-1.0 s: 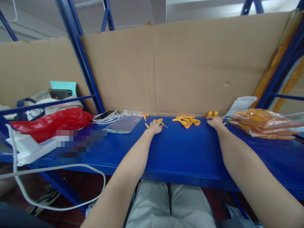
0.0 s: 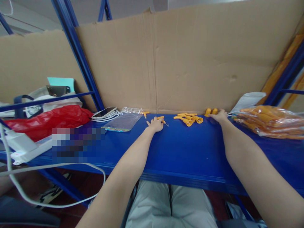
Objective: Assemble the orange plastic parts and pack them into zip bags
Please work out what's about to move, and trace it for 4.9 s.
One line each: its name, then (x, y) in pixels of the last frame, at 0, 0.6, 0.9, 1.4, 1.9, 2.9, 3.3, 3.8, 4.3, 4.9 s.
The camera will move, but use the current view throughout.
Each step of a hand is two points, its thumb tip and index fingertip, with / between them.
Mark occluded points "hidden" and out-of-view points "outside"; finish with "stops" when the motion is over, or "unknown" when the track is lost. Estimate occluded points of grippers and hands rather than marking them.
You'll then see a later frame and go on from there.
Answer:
orange T-handle corkscrew: (162, 120) (162, 119) (162, 119) (163, 120) (164, 120) (166, 122) (168, 121) stops
orange plastic corkscrew sleeve: hidden (207, 110) (208, 111) (209, 114) (210, 115) (205, 98) (195, 114) (189, 117) (186, 118) (182, 118)
orange plastic corkscrew sleeve: (208, 113) (208, 113) (207, 115) (207, 118) (209, 118) (217, 118) stops

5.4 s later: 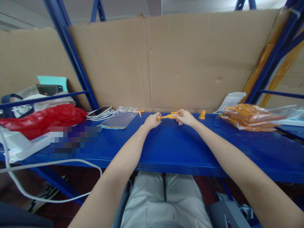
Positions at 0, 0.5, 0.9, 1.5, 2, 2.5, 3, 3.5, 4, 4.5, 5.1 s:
right hand: (171, 115)/(174, 115) (174, 116)/(176, 116) (174, 111)/(178, 122) (176, 112)/(178, 123) (175, 114)/(174, 119) (175, 112)/(177, 121) (177, 112)/(176, 120) (175, 116)/(175, 118) (175, 111)/(178, 121) (175, 114)/(174, 118) (175, 111)/(176, 121)

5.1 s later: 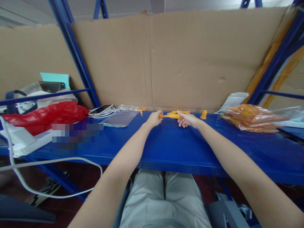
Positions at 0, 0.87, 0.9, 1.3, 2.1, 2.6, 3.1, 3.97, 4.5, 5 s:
right hand: (176, 110)/(177, 120) (177, 116)/(176, 113) (177, 116)/(176, 114) (176, 116)/(180, 119) (174, 120)/(173, 116) (173, 121)/(172, 119) (172, 120)/(172, 118) (170, 120)/(172, 122) (173, 123)/(171, 117) (174, 121)/(171, 117)

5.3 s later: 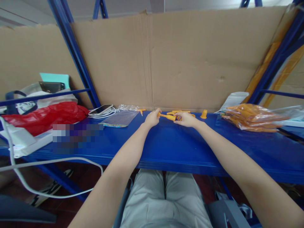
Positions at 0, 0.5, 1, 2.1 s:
orange T-handle corkscrew: (161, 115) (169, 113) stops
orange T-handle corkscrew: (142, 111) (142, 111) (142, 111) (157, 114)
left hand: (158, 117)/(161, 113) (159, 119)/(160, 113) (150, 118)/(146, 115) (164, 120)/(169, 119)

